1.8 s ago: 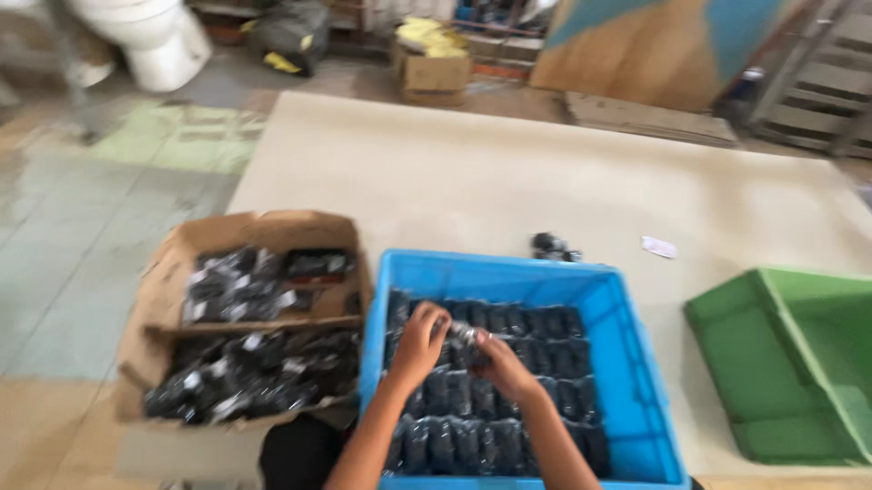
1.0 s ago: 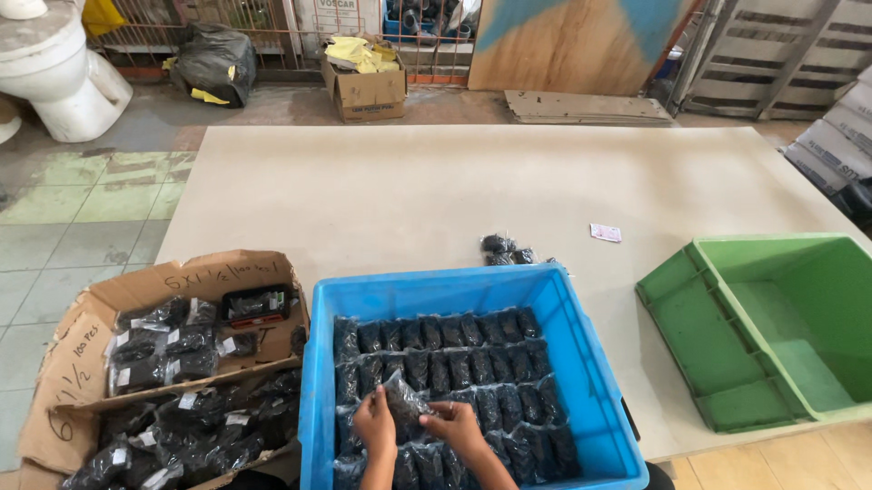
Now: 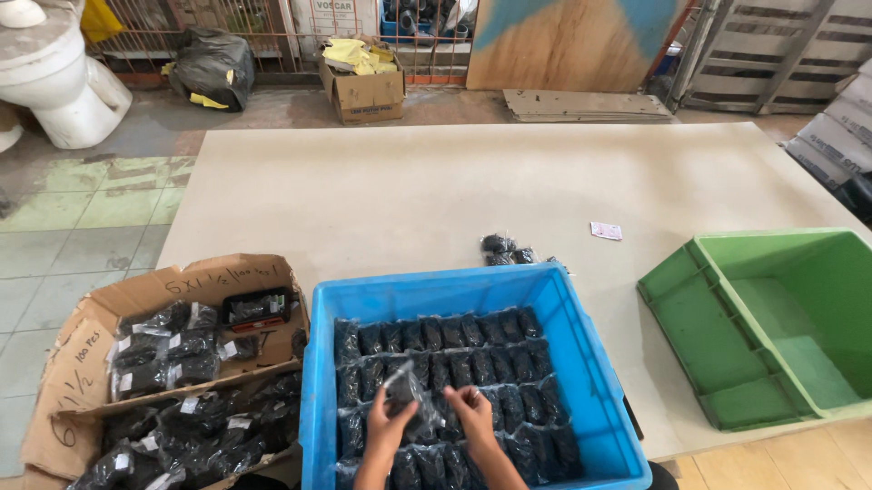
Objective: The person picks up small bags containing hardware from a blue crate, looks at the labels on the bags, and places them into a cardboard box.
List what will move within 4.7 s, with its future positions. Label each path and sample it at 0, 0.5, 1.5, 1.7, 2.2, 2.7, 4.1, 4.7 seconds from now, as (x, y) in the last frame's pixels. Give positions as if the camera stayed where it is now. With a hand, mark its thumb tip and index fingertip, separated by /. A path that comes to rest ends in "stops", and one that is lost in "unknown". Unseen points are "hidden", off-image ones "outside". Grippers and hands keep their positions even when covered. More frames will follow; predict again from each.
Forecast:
small clear bag of black screws: (405, 391) (438, 409) (435, 421) (425, 412) (415, 405) (404, 393) (429, 407) (431, 420)
left hand: (418, 402)/(394, 382) (437, 447)/(437, 431) (427, 398)/(430, 410) (415, 387)/(415, 400) (398, 379)/(394, 406) (381, 369)/(381, 395) (430, 414)/(432, 407) (430, 404)/(431, 403)
right hand: (446, 391)/(454, 401) (455, 388)/(454, 386) (445, 395)/(443, 393) (441, 397)/(435, 386) (430, 410)/(430, 406) (428, 417)/(424, 406) (441, 398)/(438, 404) (445, 396)/(446, 417)

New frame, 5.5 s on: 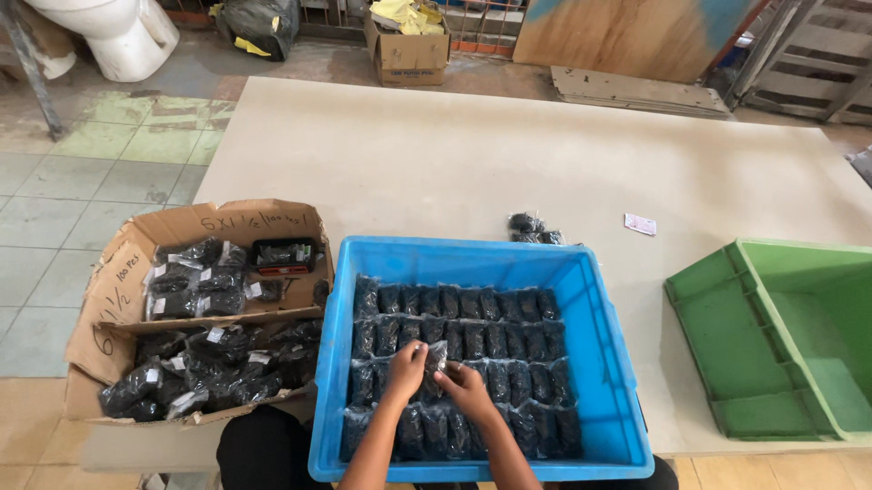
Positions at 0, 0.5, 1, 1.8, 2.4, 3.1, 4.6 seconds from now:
small clear bag of black screws: (433, 367) (430, 355) (420, 362) (423, 359) (429, 353) (421, 352) (386, 298)
left hand: (425, 345)/(428, 352) (428, 354)/(429, 359) (432, 341)/(421, 338) (418, 337)/(424, 341) (437, 357)/(434, 351) (418, 348)/(417, 342) (282, 312)/(286, 282)
right hand: (435, 376)/(437, 365) (436, 380)/(445, 352) (431, 394)/(429, 372) (424, 388)/(439, 355) (432, 377)/(432, 356) (425, 388)/(421, 339) (285, 312)/(284, 255)

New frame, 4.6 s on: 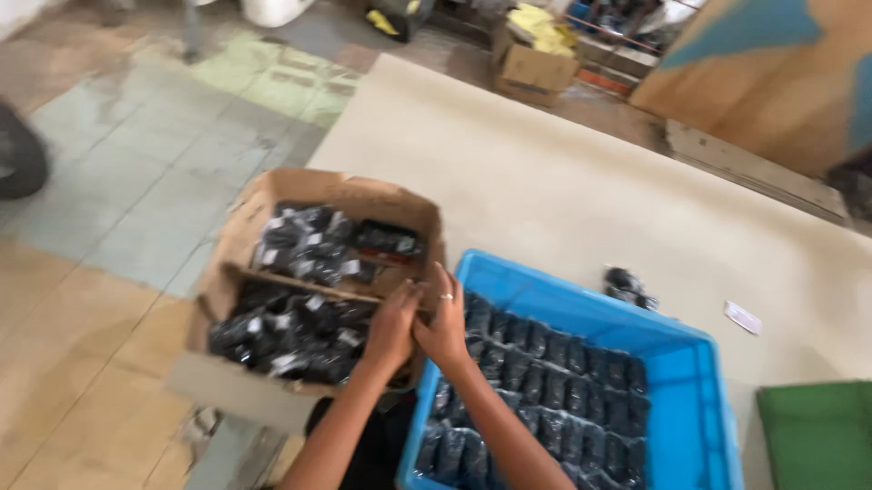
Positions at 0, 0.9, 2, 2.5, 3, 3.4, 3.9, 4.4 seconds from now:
small clear bag of black screws: hidden (289, 356) (533, 437) (520, 442) (532, 434) (523, 432) (534, 422) (532, 409)
left hand: (411, 316)/(423, 287) (259, 365)/(263, 374) (548, 430)/(541, 426) (517, 420)/(518, 421) (545, 432)/(539, 426) (528, 408)/(523, 408) (534, 403)/(528, 402) (548, 427)/(536, 399)
right hand: (416, 318)/(436, 262) (296, 343)/(300, 343) (547, 421)/(541, 409) (532, 433)/(527, 430) (544, 422)/(539, 416) (529, 422)/(526, 408) (525, 440)/(536, 395) (527, 440)/(528, 416)

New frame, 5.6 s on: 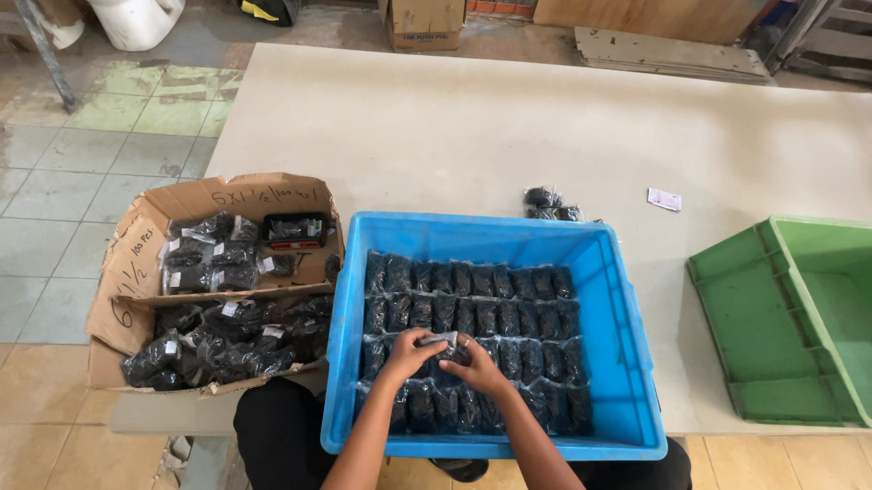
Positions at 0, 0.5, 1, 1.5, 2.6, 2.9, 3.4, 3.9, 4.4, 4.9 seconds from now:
small clear bag of black screws: (440, 347) (444, 344) (450, 338) (434, 340) (435, 345) (441, 353) (441, 346) (440, 350) (434, 341) (421, 267)
left hand: (448, 346)/(439, 344) (451, 345)/(442, 344) (445, 328)/(433, 327) (418, 318)/(427, 316) (440, 329)/(437, 324) (444, 331)/(443, 327) (431, 321)/(444, 313) (440, 345)/(440, 337) (433, 328)/(430, 320) (414, 295)/(414, 248)
right hand: (435, 367)/(443, 346) (442, 355)/(446, 340) (443, 361)/(454, 333) (438, 363)/(442, 331) (440, 357)/(442, 344) (446, 353)/(448, 344) (453, 348)/(452, 330) (443, 376)/(444, 352) (438, 371)/(440, 315) (416, 287)/(425, 252)

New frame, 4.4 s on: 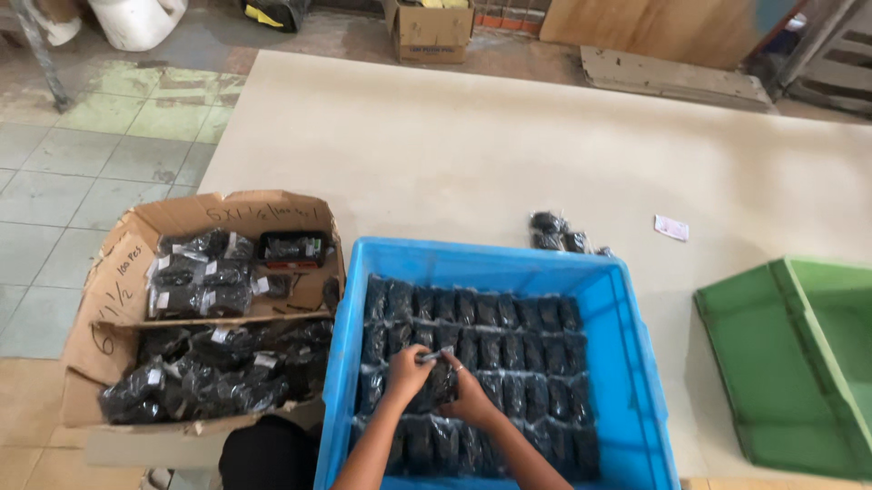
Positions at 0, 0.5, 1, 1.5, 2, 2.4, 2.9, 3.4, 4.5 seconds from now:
small clear bag of black screws: (436, 377) (424, 296) (416, 293) (420, 299) (424, 306) stops
small clear bag of black screws: hidden hidden hidden hidden (218, 376) (201, 389) (314, 369) (458, 393) (451, 392)
left hand: (435, 361)/(432, 352) (416, 326)/(417, 275) (413, 314)/(409, 280) (365, 333)/(373, 283) (224, 390)/(209, 351) (197, 402)/(199, 368) (292, 347)/(301, 345) (441, 374)/(451, 382) (456, 398)/(450, 378)
right hand: (440, 411)/(443, 350) (418, 316)/(428, 278) (415, 311)/(420, 277) (377, 322)/(374, 268) (239, 380)/(242, 365) (223, 411)/(221, 376) (322, 358)/(316, 344) (475, 396)/(466, 379) (458, 384)/(457, 377)

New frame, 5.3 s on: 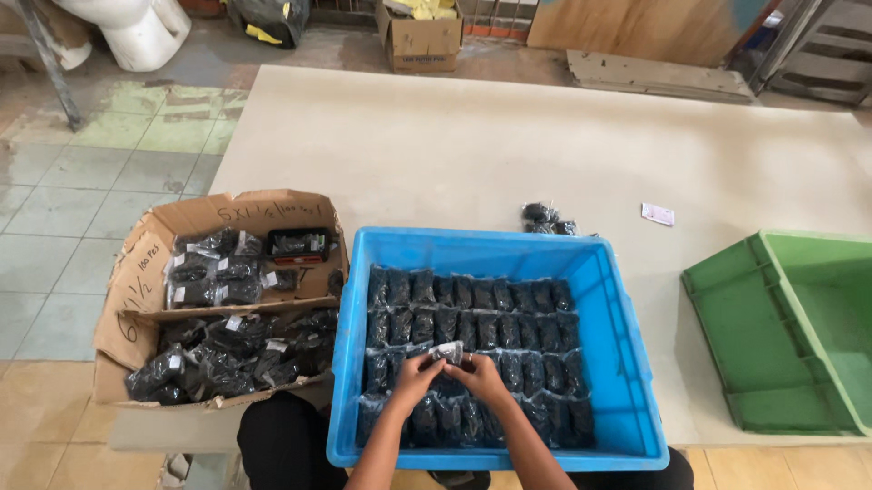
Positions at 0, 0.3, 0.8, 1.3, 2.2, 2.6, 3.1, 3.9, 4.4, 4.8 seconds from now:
left hand: (444, 360)/(447, 358) (446, 364)/(448, 363) (444, 356)/(440, 349) (448, 362)/(437, 348) (446, 355)/(443, 353) (450, 356)/(443, 351) (454, 371)/(443, 345) (451, 368)/(438, 358) (444, 349)/(438, 355) (441, 333)/(439, 333)
right hand: (446, 368)/(451, 372) (448, 365)/(449, 365) (444, 376)/(453, 343) (441, 382)/(453, 335) (439, 376)/(443, 359) (441, 383)/(443, 356) (445, 379)/(447, 350) (442, 368)/(443, 352) (438, 374)/(443, 351) (437, 388)/(441, 372)

